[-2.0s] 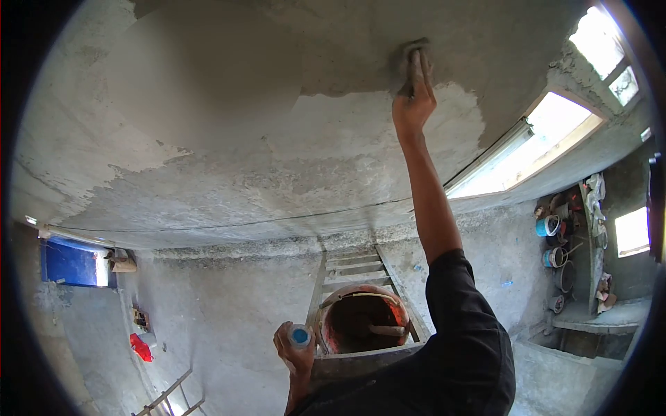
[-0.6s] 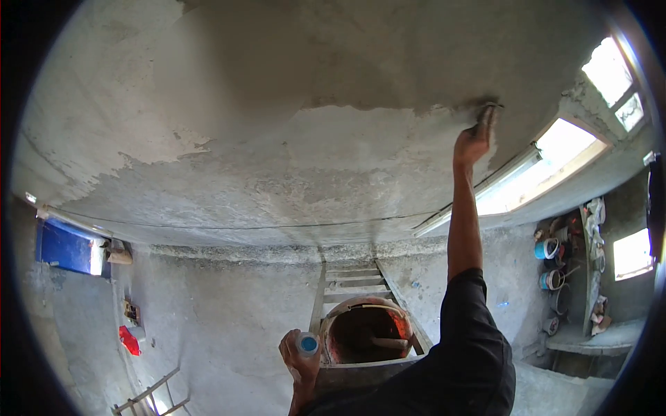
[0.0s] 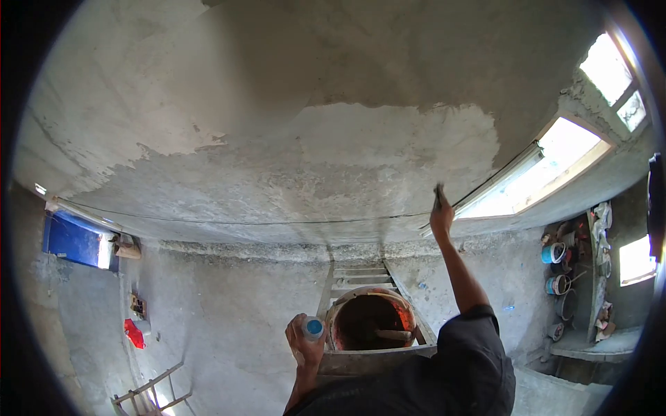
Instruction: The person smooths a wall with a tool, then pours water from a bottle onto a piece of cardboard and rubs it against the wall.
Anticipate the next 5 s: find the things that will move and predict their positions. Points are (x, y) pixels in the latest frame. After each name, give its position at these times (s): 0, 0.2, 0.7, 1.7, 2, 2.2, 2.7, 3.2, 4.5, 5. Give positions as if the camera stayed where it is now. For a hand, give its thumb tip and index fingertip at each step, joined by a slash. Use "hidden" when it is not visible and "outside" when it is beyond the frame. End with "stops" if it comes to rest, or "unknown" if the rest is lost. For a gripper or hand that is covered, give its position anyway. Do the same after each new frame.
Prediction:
clear plastic water bottle with blue cap: (313, 329) (310, 328) (360, 315) (413, 288) (410, 281) (411, 279) (420, 276) (418, 263) (275, 314) (303, 331)
cement-stained piece of cardboard: (439, 196) (441, 250) (459, 304) (449, 317) (447, 313) (448, 312) (468, 286) (458, 287) (485, 122) (462, 111)
left hand: (323, 326)/(304, 316) (323, 326)/(303, 317) (376, 316)/(364, 299) (424, 299)/(451, 283) (422, 289)/(449, 279) (424, 285)/(449, 276) (430, 289)/(459, 272) (431, 270)/(455, 262) (285, 306)/(262, 300) (312, 323)/(294, 317)
right hand: (439, 202)/(439, 186) (450, 242)/(447, 235) (474, 299)/(466, 289) (455, 314)/(453, 299) (451, 311)/(448, 297) (452, 310)/(448, 295) (465, 287)/(465, 273) (460, 287)/(459, 274) (473, 123)/(479, 117) (456, 118)/(472, 99)

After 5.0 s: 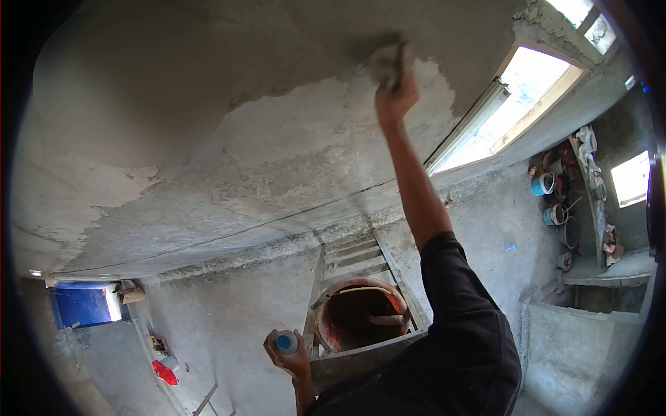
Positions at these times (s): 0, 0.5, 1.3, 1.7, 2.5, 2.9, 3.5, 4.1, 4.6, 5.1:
cement-stained piece of cardboard: (391, 64) (406, 68) (360, 81) (371, 81) (346, 73) (359, 68) (357, 75) (367, 88) (315, 115) (313, 152)
right hand: (387, 75)/(399, 47) (388, 74)/(407, 50) (359, 82)/(361, 61) (369, 85)/(365, 65) (363, 76)/(349, 57) (363, 73)/(354, 52) (369, 79)/(353, 60) (373, 91)/(366, 69) (330, 116)/(319, 92) (327, 159)/(312, 140)

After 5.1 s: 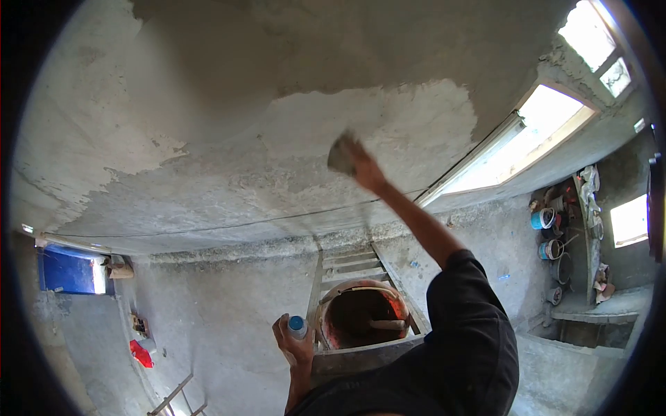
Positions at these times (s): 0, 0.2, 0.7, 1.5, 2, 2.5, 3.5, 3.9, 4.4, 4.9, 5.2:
clear plastic water bottle with blue cap: (298, 329) (297, 327) (298, 326) (296, 325) (296, 327) (370, 381) (383, 390) stops
cement-stained piece of cardboard: (343, 154) (348, 235) (432, 271) (461, 284) (438, 300) (416, 322) (399, 332) (387, 326) stops
left hand: (306, 326)/(287, 316) (304, 325)/(286, 316) (306, 323)/(289, 316) (306, 323)/(289, 316) (306, 323)/(287, 317) (390, 377)/(372, 369) (367, 339)/(366, 322) (374, 327)/(362, 310) (375, 325)/(373, 314) (374, 323)/(374, 314) (364, 316)/(369, 309)
right hand: (355, 163)/(344, 142) (353, 232)/(342, 218) (438, 267)/(436, 255) (460, 287)/(459, 275) (438, 298)/(459, 271) (420, 332)/(425, 299) (401, 346)/(419, 297) (397, 332)/(403, 312) (394, 337)/(392, 328) (396, 338)/(392, 328) (392, 339)/(386, 330)

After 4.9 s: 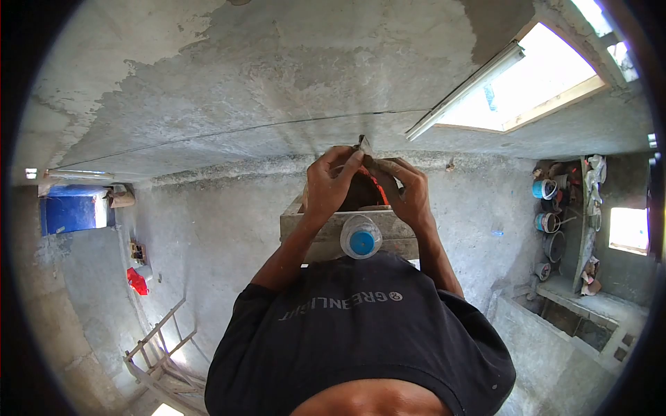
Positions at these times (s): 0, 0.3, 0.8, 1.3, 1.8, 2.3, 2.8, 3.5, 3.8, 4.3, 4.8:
cement-stained piece of cardboard: (370, 159) (370, 164) (381, 165) (382, 163) (372, 165) (379, 167) (384, 163) (397, 157) (396, 160) (394, 160) (401, 162)
left hand: (357, 154)/(359, 152) (349, 155)/(354, 154) (342, 148)/(346, 152) (364, 150)/(364, 144) (370, 152)/(366, 143) (372, 152)/(359, 139) (378, 148)/(367, 135) (394, 174)/(398, 149) (392, 174)/(399, 147) (382, 158)/(382, 139) (395, 173)/(399, 156)
right hand: (379, 174)/(374, 160) (375, 179)/(369, 163) (406, 157)/(405, 150) (411, 152)/(410, 142) (388, 167)/(380, 158) (389, 163)/(387, 157) (394, 161)/(395, 150) (400, 162)/(392, 148) (413, 158)/(393, 145) (415, 153)/(391, 143) (417, 152)/(391, 142)

